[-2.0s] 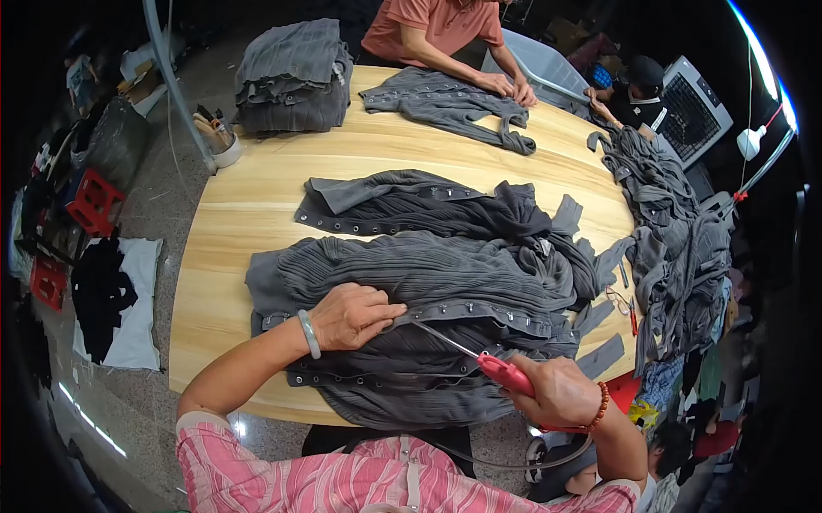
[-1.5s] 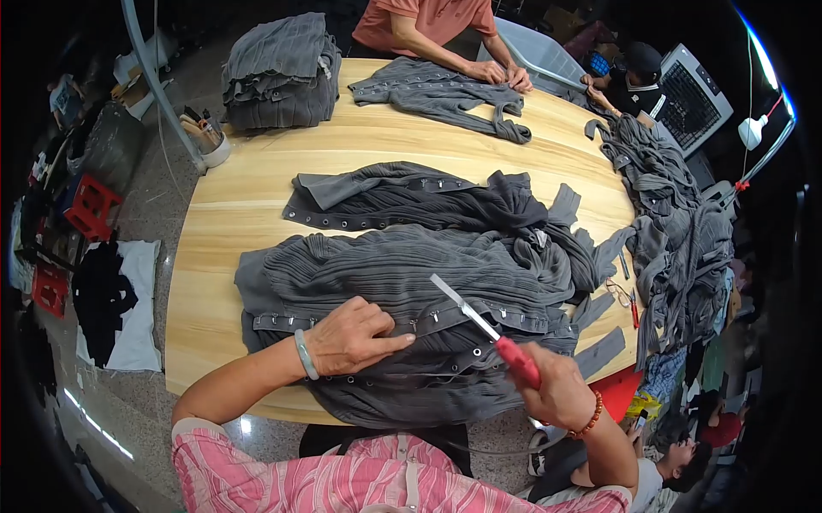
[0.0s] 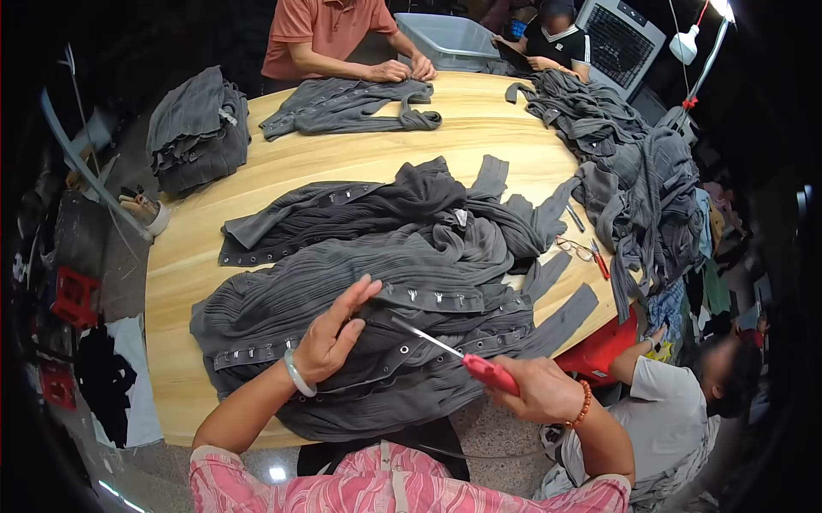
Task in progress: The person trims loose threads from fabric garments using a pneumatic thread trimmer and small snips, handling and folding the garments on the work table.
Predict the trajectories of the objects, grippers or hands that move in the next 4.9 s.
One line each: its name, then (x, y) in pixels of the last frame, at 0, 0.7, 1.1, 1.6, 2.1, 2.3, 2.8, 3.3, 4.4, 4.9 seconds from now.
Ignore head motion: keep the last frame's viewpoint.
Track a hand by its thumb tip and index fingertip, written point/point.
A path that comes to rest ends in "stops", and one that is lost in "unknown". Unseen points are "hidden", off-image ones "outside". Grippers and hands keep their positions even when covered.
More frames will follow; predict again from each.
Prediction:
red pneumatic tool with metal nozzle: (489, 373) (526, 388) (555, 379) (553, 350) (539, 268) stops
gray ribbed cardigan: (360, 292) (397, 281) (418, 283) (477, 270) (490, 256) (492, 250) (491, 249) stops
left hand: (356, 324)/(366, 280) (418, 317)/(451, 304) (477, 320)/(486, 306) (490, 330)/(493, 311) (495, 313)/(494, 300) (496, 312)/(493, 300) (491, 319)/(490, 301) (492, 312)/(487, 299) stops
right hand: (492, 389)/(495, 369) (525, 409)/(529, 390) (552, 396)/(556, 381) (549, 366)/(547, 356) (535, 277)/(516, 264) stops

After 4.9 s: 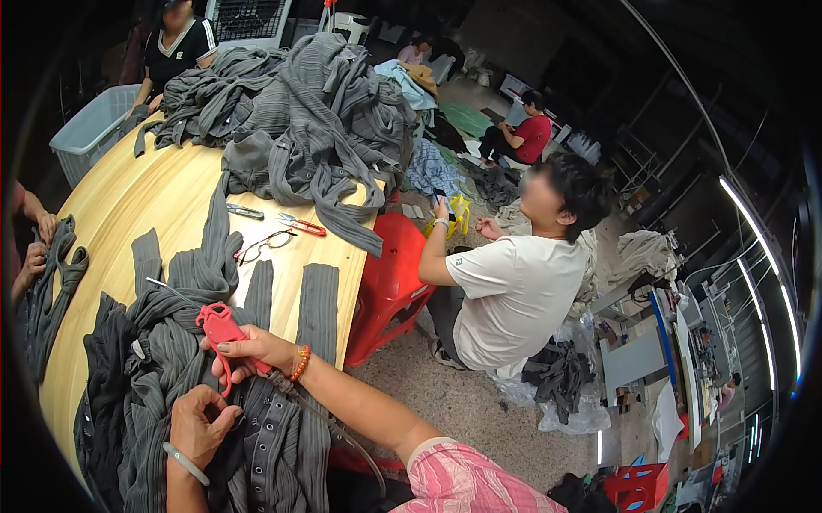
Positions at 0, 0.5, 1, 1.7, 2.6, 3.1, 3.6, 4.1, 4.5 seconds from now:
gray ribbed cardigan: (164, 374) (164, 375) (165, 374) (169, 366) (170, 370) (157, 400) (166, 365) stops

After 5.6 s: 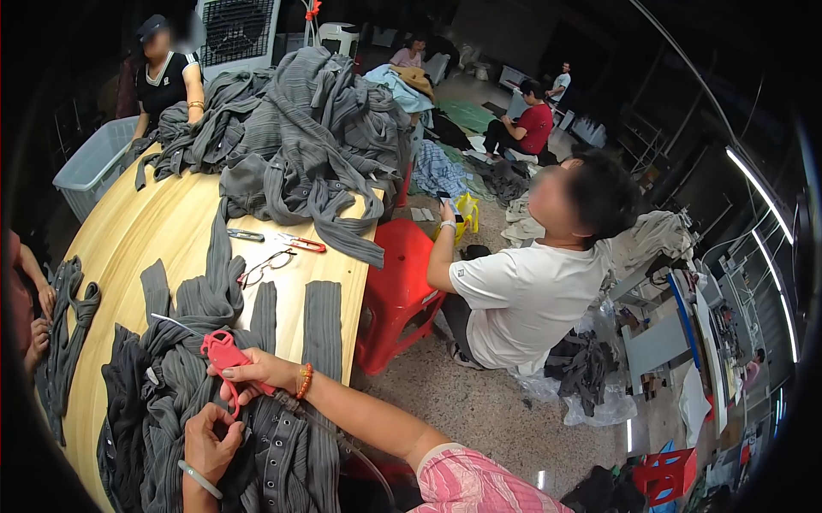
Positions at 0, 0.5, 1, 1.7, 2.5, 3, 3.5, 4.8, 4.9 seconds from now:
red pneumatic tool with metal nozzle: (227, 355) (227, 355) (227, 356) (226, 354) (227, 355) (226, 356) (228, 356) (241, 502) (244, 512)
gray ribbed cardigan: (177, 391) (179, 391) (168, 400) (170, 394) (178, 390) (169, 400) (164, 484) hidden hidden
right hand: (225, 370)/(212, 371) (225, 369)/(212, 371) (225, 370)/(212, 371) (225, 370)/(211, 371) (225, 370)/(211, 371) (225, 371)/(212, 371) (227, 368)/(215, 367) outside/(228, 494) outside/(232, 507)

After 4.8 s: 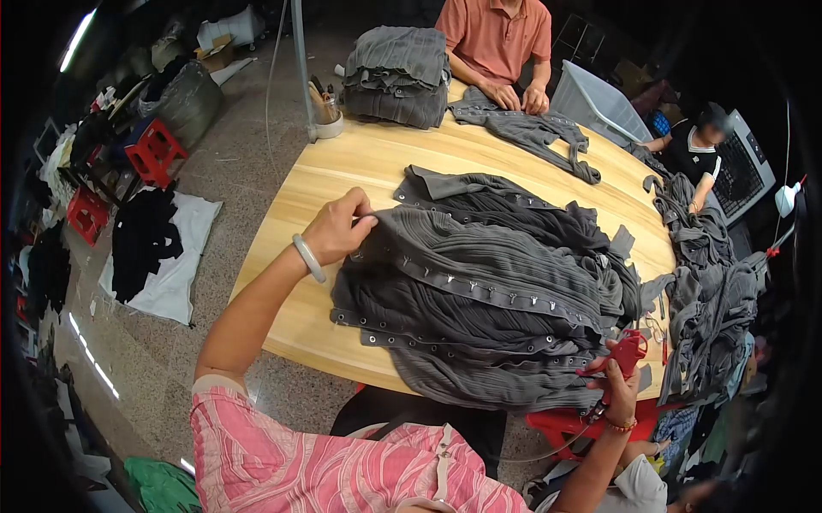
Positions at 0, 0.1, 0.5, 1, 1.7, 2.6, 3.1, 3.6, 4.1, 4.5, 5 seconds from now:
red pneumatic tool with metal nozzle: (625, 354) (617, 355) (602, 361) (592, 367) (640, 257) (640, 258) (613, 319) (610, 321) (640, 297) (617, 324) (650, 322)
gray ribbed cardigan: (488, 263) (489, 259) (486, 260) (508, 243) (612, 140) (510, 195) stops
gray ribbed cardigan: hidden hidden hidden (495, 288) (495, 288) (495, 288) (515, 300) (524, 298) (538, 290) (526, 291) (554, 290)
left hand: (370, 220)/(363, 213) (369, 205)/(365, 200) (384, 238)/(376, 213) (441, 159)/(448, 158) (637, 75)/(647, 81) (424, 161)/(418, 145) (462, 286)/(472, 260) (453, 283)/(452, 273) (407, 270)/(430, 255) (382, 259)/(411, 245) (384, 264)/(416, 247)
right hand: (613, 359)/(610, 341) (602, 361)/(599, 342) (587, 371)/(583, 352) (576, 379)/(570, 361) (630, 261)/(629, 250) (636, 271)/(638, 270) (601, 343)/(605, 320) (599, 348)/(607, 333) (643, 322)/(648, 306) (612, 346)/(619, 328) (644, 337)/(651, 327)

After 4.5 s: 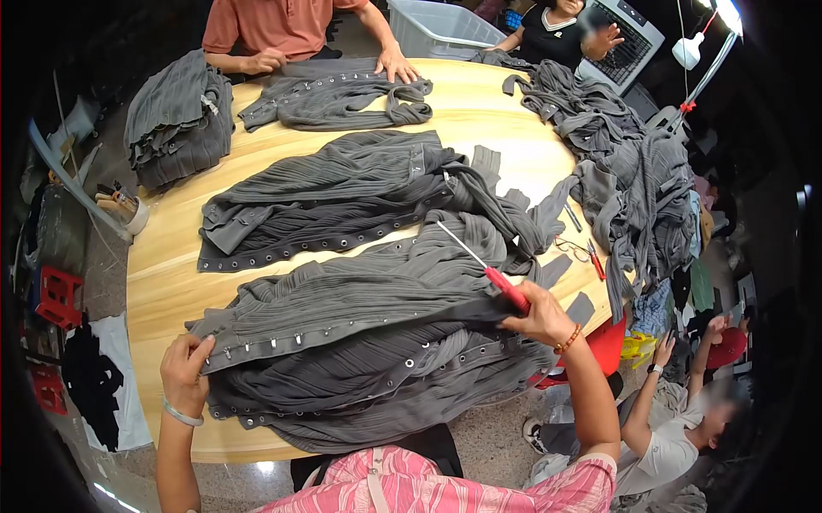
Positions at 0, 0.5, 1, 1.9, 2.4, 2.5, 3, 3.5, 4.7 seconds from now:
red pneumatic tool with metal nozzle: (507, 290) (551, 273) (568, 297) (321, 401) (491, 407) (485, 409) (525, 308) (520, 295) (547, 377)
gray ribbed cardigan: (360, 314) (380, 312) (322, 332) (298, 332) (336, 326) (348, 320) (424, 307) (430, 302) (443, 296)
left hand: (199, 362)/(209, 339) (196, 372)/(204, 348) (280, 420)/(267, 383) (356, 414)/(338, 361) (335, 369)/(327, 347) (346, 351)/(336, 323) (362, 342)/(362, 325) (365, 339)/(365, 322) (466, 345)/(491, 318)
right hand: (511, 320)/(513, 294) (550, 295)/(555, 281) (558, 318)/(559, 301) (341, 416)/(342, 391) (495, 431)/(502, 404) (486, 435)/(494, 411) (504, 340)/(531, 321) (504, 328)/(524, 317) (546, 393)/(555, 381)

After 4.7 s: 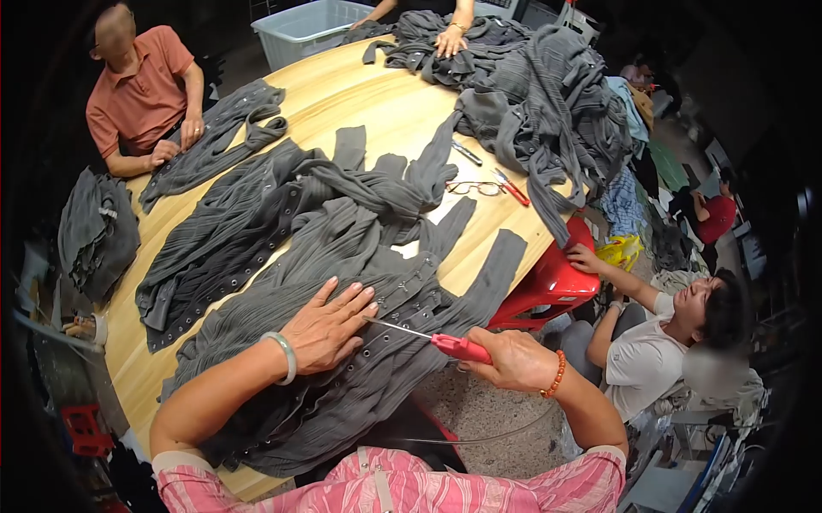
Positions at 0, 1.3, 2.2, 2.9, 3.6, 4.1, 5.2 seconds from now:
red pneumatic tool with metal nozzle: (460, 348) (511, 330) (383, 400) (362, 413) (280, 340) (337, 102) (385, 184)
gray ribbed cardigan: (308, 301) (317, 322) (211, 371) (234, 372) (85, 312) (177, 123) (228, 204)
left hand: (357, 340)/(373, 304) (349, 315)/(358, 259) (134, 391)/(134, 384) (204, 479)/(196, 461) unknown
right hand: (463, 366)/(475, 347) (506, 344)/(505, 321) (382, 418)/(373, 399) (364, 425)/(350, 408) (272, 366)/(274, 332) (342, 118)/(359, 97) (390, 204)/(397, 194)

